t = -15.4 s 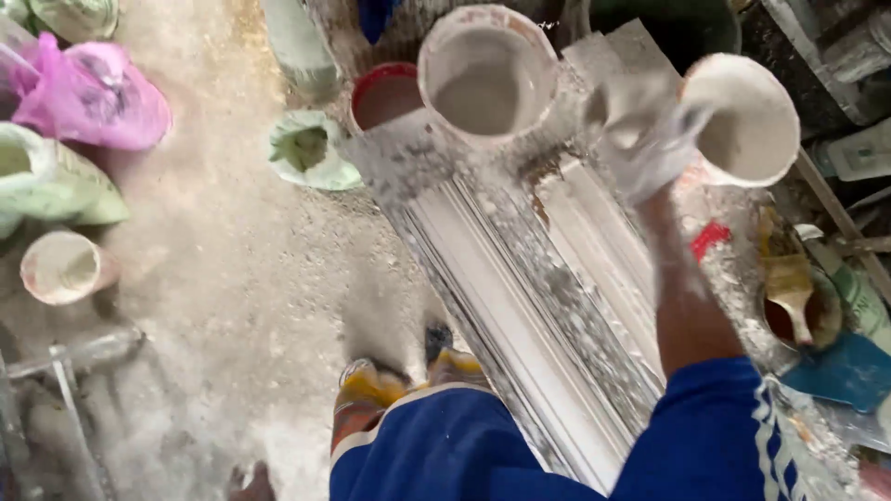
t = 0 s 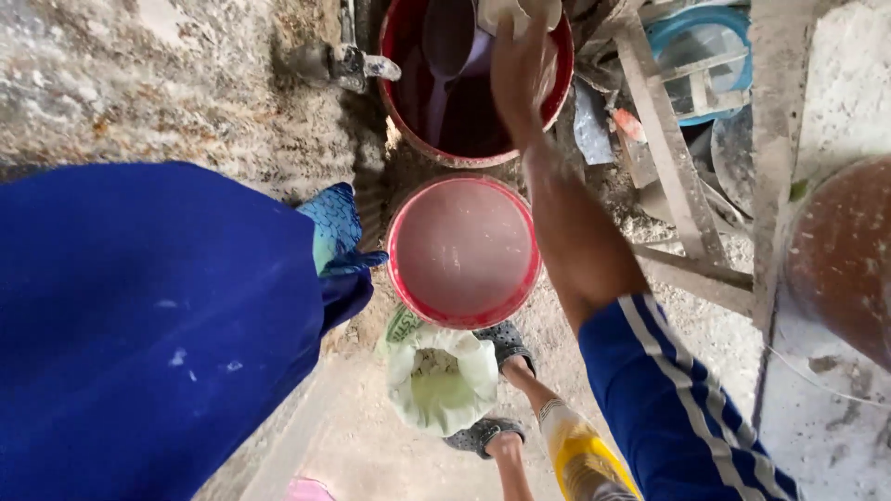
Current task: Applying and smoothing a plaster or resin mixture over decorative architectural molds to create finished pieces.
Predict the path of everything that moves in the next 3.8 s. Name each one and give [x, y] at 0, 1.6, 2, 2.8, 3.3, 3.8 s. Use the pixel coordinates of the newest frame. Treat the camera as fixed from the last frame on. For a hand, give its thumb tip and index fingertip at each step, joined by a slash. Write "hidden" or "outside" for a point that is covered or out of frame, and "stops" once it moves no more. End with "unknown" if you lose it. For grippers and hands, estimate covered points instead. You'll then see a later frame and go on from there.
white plastic scoop with handle hole: [518, 14] outside stops
right hand: [509, 19]/[513, 16] outside [500, 265]/[499, 244] [526, 449]/[518, 392] outside/[566, 497] outside

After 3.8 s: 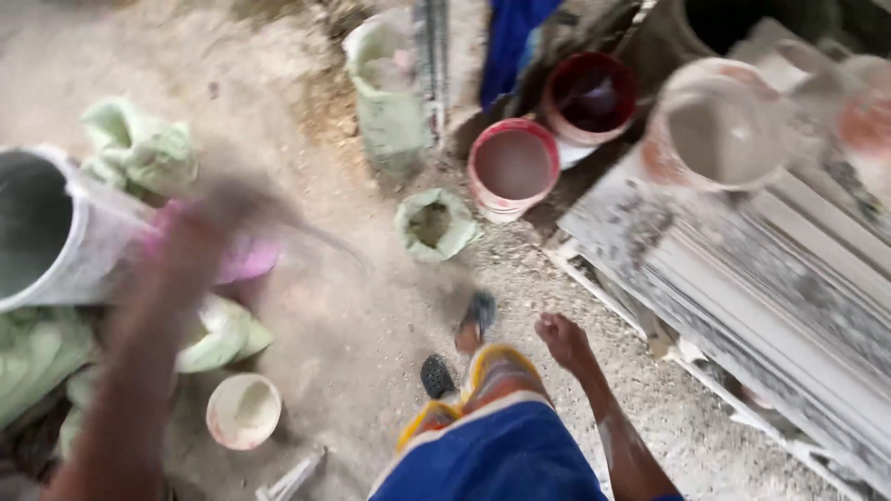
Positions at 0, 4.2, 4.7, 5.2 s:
bunch of white fiberglass strands: [299, 231] outside [885, 371] outside
left hand: [61, 148]/[113, 131] [714, 191]/[711, 175] [764, 192]/[730, 172] outside

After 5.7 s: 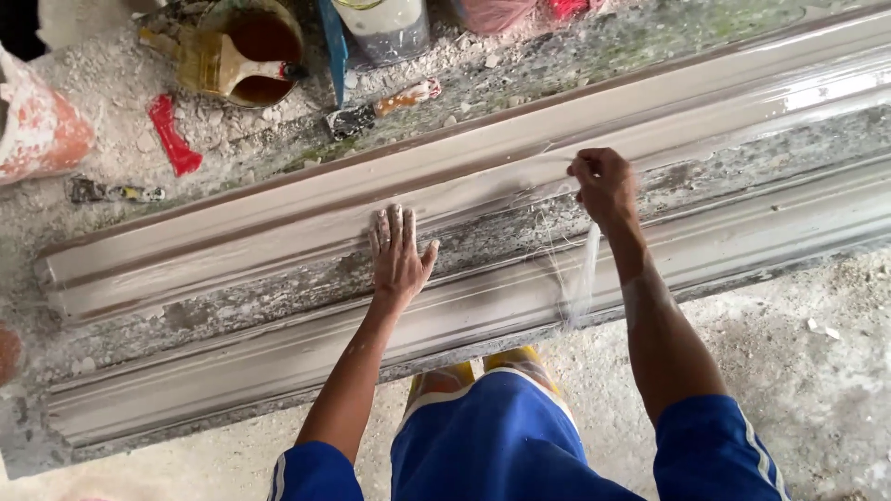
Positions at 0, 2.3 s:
bunch of white fiberglass strands: [445, 202] [663, 137]
left hand: [435, 242]/[408, 211] [479, 193]/[490, 195]

